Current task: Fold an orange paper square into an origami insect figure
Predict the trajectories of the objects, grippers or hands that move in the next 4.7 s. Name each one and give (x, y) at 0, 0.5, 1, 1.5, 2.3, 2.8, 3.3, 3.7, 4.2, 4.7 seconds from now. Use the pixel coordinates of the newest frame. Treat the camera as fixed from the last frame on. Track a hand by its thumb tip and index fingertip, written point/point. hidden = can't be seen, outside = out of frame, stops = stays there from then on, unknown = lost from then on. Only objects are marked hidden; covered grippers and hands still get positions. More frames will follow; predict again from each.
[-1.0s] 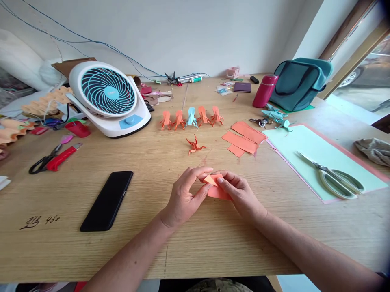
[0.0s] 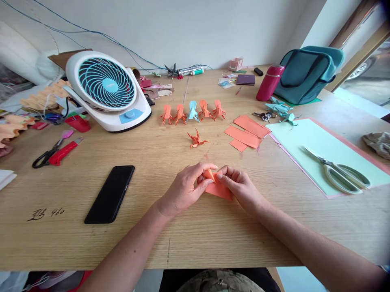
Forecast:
left hand: (210, 179)/(216, 170) (211, 181)/(218, 169) (216, 182)/(214, 172) (217, 179)/(213, 182) (214, 179)/(210, 183) (215, 185)/(217, 187) (219, 186)/(214, 175) (219, 186)/(215, 172) (222, 185)/(216, 186) (224, 183)/(210, 187)
right hand: (217, 174)/(218, 180) (223, 171)/(222, 174) (221, 176)/(219, 178) (220, 176)/(221, 178) (217, 177)/(216, 178) (213, 186)/(216, 182) (216, 181)/(218, 179) (216, 184)/(218, 186) (216, 185)/(221, 185) (218, 178)/(217, 182)

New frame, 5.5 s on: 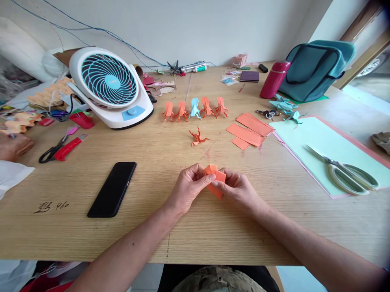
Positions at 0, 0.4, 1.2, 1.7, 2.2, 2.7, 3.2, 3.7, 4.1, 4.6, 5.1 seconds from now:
partly folded orange origami paper: (214, 179) (215, 181) (214, 180) (214, 180) (214, 182) (211, 184) (211, 187) (216, 179) stops
left hand: (217, 175)/(209, 180) (218, 177)/(210, 183) (214, 173)/(205, 183) (213, 172)/(205, 183) (221, 180)/(215, 178) (218, 177)/(208, 185) (215, 174)/(207, 183) (214, 172)/(209, 177) (211, 170)/(206, 181) (212, 168)/(205, 181) (213, 174)/(211, 176)
right hand: (211, 184)/(219, 187) (212, 185)/(221, 190) (212, 183)/(221, 190) (212, 182)/(222, 190) (210, 184)/(221, 191) (209, 188)/(216, 194) (208, 188)/(213, 194) (213, 181)/(223, 187) (213, 181)/(222, 190) (213, 182)/(221, 189) (214, 181)/(219, 187)

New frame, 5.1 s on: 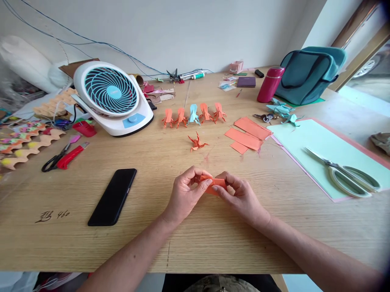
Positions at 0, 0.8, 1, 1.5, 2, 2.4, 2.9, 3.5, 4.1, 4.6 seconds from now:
partly folded orange origami paper: (213, 185) (221, 185) (222, 184) (222, 185) (224, 179) (212, 177) (215, 185) (214, 194) (211, 193) (211, 189)
right hand: (213, 186)/(219, 193) (217, 184)/(218, 190) (219, 184)/(219, 189) (218, 184)/(218, 189) (224, 179)/(221, 180) (215, 191)/(211, 179) (219, 180)/(220, 179) (220, 176)/(220, 179) (212, 187)/(217, 179) (215, 194)/(210, 178)

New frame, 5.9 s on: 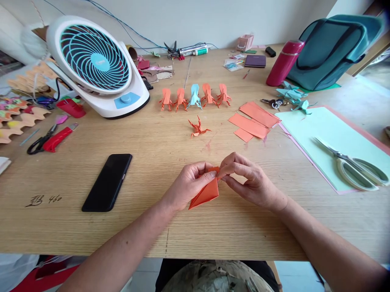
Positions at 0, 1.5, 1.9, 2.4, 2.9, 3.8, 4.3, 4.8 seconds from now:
partly folded orange origami paper: (207, 189) (220, 183) (226, 186) (217, 169) (222, 177) stops
left hand: (220, 174)/(221, 177) (211, 162)/(221, 165) (222, 179)/(215, 178) (212, 163)/(203, 167) (213, 169)/(214, 160) (215, 173)/(217, 172) (214, 172)/(213, 174) (212, 172)/(211, 176)
right hand: (225, 177)/(217, 180) (221, 175)/(221, 178) (222, 176)/(219, 177) (222, 175)/(225, 170) (222, 174)/(219, 174) stops

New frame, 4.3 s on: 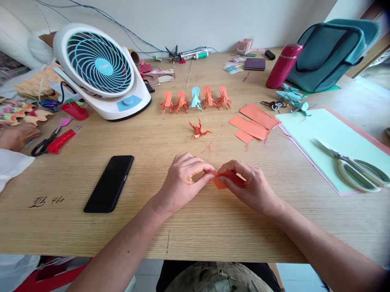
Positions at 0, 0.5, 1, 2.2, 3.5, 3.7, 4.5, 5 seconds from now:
partly folded orange origami paper: (224, 179) (224, 179) (223, 180) (221, 176) (218, 177) (218, 175) (220, 171) (219, 172)
left hand: (214, 173)/(213, 175) (213, 173)/(212, 177) (208, 174)/(210, 178) (211, 163)/(211, 166) (215, 170)/(214, 172) (215, 169)/(218, 170) (214, 170)/(224, 166) (218, 171)/(226, 167)
right hand: (224, 177)/(222, 177) (222, 176)/(221, 178) (220, 178)/(218, 181) (223, 174)/(221, 166) (217, 174)/(222, 176) stops

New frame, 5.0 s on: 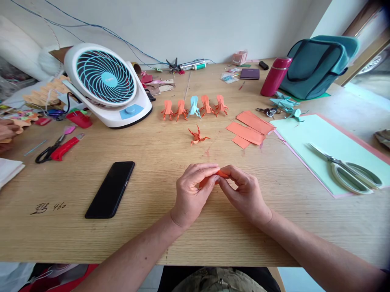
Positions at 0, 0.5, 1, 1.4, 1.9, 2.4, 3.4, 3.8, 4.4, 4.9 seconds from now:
partly folded orange origami paper: (216, 176) (218, 177) (221, 178) (218, 179) (214, 181) (212, 185) (214, 176) (214, 177) (214, 178) (213, 181)
left hand: (216, 175)/(223, 171) (215, 177)/(226, 173) (216, 179)/(227, 176) (219, 178)/(226, 177) (215, 170)/(220, 170) (218, 171)/(214, 175) (213, 171)/(213, 171) (214, 172)/(213, 175) (212, 172)/(214, 178) (211, 166)/(214, 169)
right hand: (219, 177)/(218, 181) (219, 178)/(220, 183) (221, 180)/(220, 183) (219, 179)/(218, 183) (215, 177)/(215, 180) (212, 180)/(214, 182) (215, 177)/(223, 184) (216, 178)/(223, 186) (214, 182)/(223, 190) (215, 180)/(221, 187)

